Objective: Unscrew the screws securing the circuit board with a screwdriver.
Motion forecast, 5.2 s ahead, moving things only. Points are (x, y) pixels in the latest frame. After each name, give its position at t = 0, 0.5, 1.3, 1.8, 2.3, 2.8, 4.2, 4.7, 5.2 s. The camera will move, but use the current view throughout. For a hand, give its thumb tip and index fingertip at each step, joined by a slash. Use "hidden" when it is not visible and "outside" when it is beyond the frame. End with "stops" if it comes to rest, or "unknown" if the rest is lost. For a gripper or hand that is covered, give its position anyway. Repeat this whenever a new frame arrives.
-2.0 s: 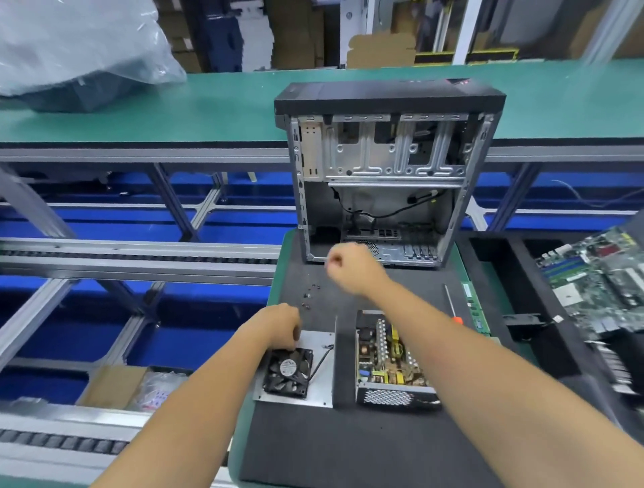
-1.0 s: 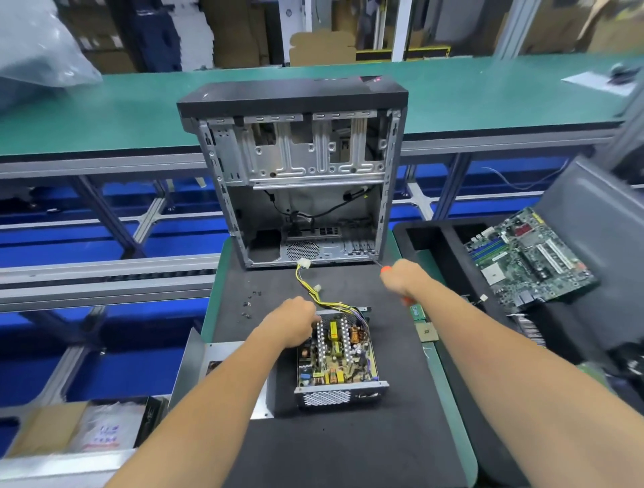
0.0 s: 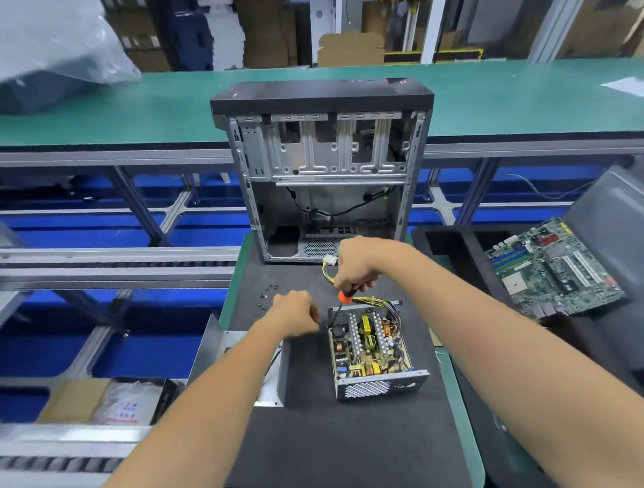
orange-handled screwdriver: (345, 296) (340, 301) (337, 299) (331, 301) (327, 296) (326, 299) (327, 298) (330, 296) (334, 294)
left hand: (313, 321)/(316, 321) (318, 323)/(322, 326) (326, 333)/(331, 329) stops
right hand: (344, 282)/(351, 289) (334, 289)/(347, 287) (329, 291)/(342, 281) (324, 292)/(335, 279) (324, 287)/(335, 276) (323, 291)/(335, 279) (326, 292)/(335, 278) (327, 290)/(338, 277) (330, 290)/(343, 277)

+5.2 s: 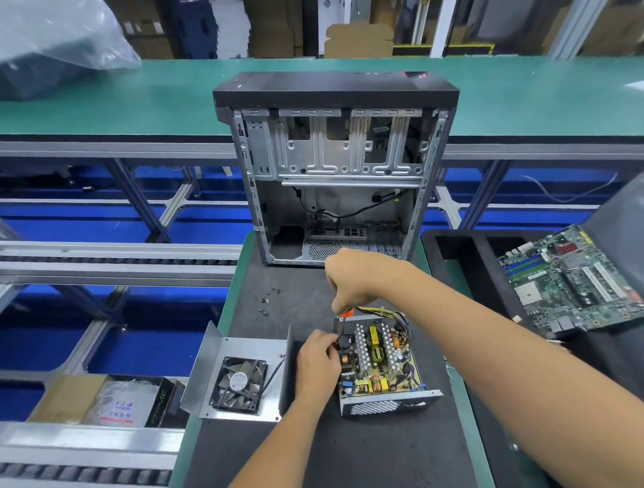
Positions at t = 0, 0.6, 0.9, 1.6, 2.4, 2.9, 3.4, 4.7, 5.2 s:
orange-handled screwdriver: (346, 313) (355, 313) (353, 313) (350, 313) (343, 318) (343, 317) (333, 330) (342, 316) (336, 315)
right hand: (339, 302)/(354, 289) (346, 305)/(362, 291) (347, 304)/(363, 292) (345, 301)/(359, 290) (339, 307)/(352, 295) (341, 308)/(357, 294) (334, 313)/(332, 305) (346, 309)/(349, 303) (317, 297)/(335, 300)

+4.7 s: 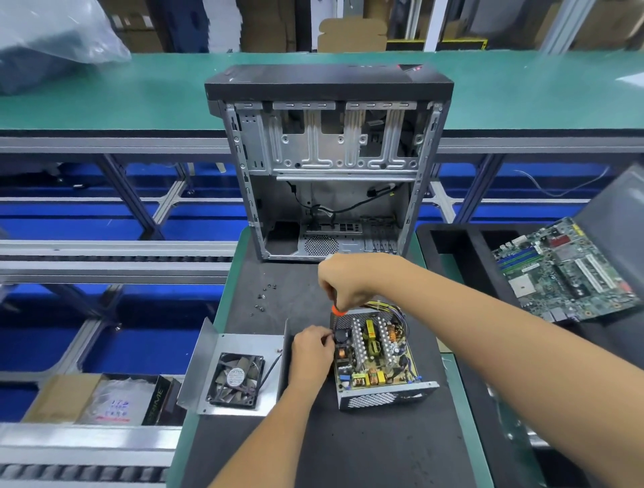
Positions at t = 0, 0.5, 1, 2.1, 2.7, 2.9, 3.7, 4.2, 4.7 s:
right hand: (342, 303)/(345, 297) (313, 292)/(332, 294) (325, 273)/(340, 281) (316, 283)/(333, 284) (321, 276)/(338, 280) (326, 290)/(341, 284) (342, 287)/(329, 286) (336, 286)/(325, 291) (335, 288)/(326, 286)

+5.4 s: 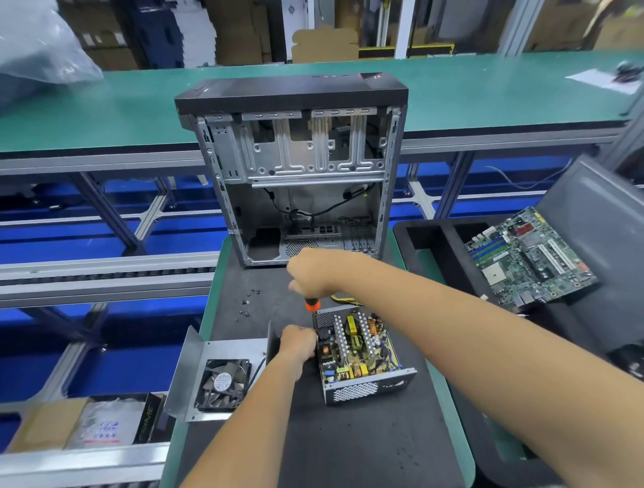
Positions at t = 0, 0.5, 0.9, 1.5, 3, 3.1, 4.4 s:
orange-handled screwdriver: (313, 304) (314, 303) (313, 305) (315, 304) (333, 308) (334, 306) (322, 303)
left hand: (312, 334)/(312, 334) (313, 337)/(310, 332) (311, 330)/(315, 333) (308, 337)/(315, 332) (307, 335)/(314, 336) (307, 338)/(314, 336) (233, 301)/(233, 302)
right hand: (296, 276)/(311, 280) (305, 282)/(309, 284) (302, 284)/(309, 285) (305, 277)/(316, 279) (334, 306)/(337, 287) (334, 306)/(338, 286) (322, 297)/(327, 286)

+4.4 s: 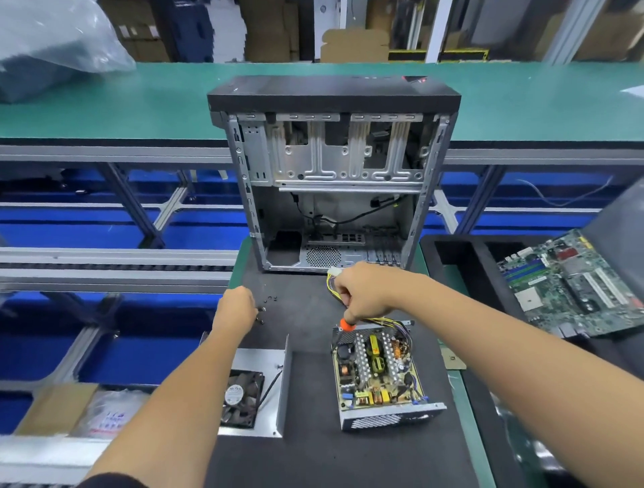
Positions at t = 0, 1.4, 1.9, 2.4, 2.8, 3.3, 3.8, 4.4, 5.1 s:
orange-handled screwdriver: (346, 323) (346, 384) (348, 387) (351, 395) (347, 394) (346, 394) (350, 384) (347, 388) (341, 394)
left hand: (250, 308)/(250, 310) (327, 401)/(331, 400) (338, 406)/(341, 406) (333, 409)/(338, 411) (336, 403)/(341, 400) (337, 404)/(340, 400) (336, 405)/(339, 407) (332, 406)/(339, 404) (331, 411)/(338, 410)
right hand: (347, 317)/(353, 305) (336, 374)/(350, 360) (338, 375)/(352, 361) (341, 379)/(353, 367) (350, 375)/(345, 373) (322, 386)/(353, 375) (352, 373)/(339, 367) (345, 380)/(325, 354) (293, 364)/(344, 370)

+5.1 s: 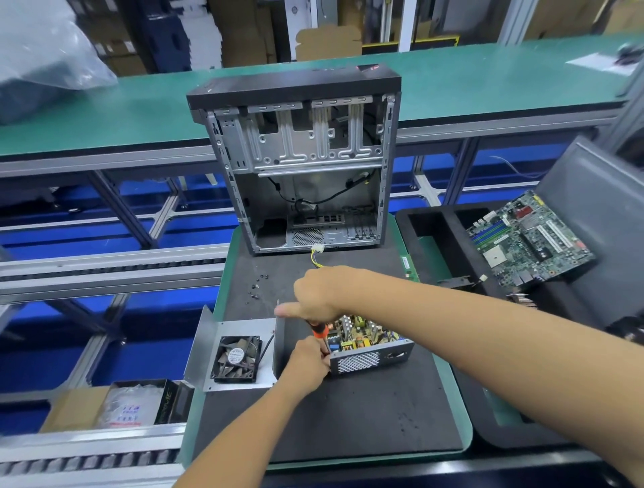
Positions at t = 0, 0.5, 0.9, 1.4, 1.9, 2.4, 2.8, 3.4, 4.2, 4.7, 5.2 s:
orange-handled screwdriver: (319, 328) (329, 326) (322, 318) (327, 327) (326, 324) (330, 326) (326, 320) (329, 324) (328, 324) (331, 318) (331, 314)
right hand: (277, 308)/(320, 310) (301, 307)/(317, 302) (324, 307)/(315, 304) (325, 308)/(320, 307) (323, 310)/(322, 303) (306, 317)/(328, 306) (326, 306)/(317, 309) (303, 301)/(332, 302) (312, 311)/(318, 302) (321, 305)/(320, 298) (322, 300)/(321, 296)

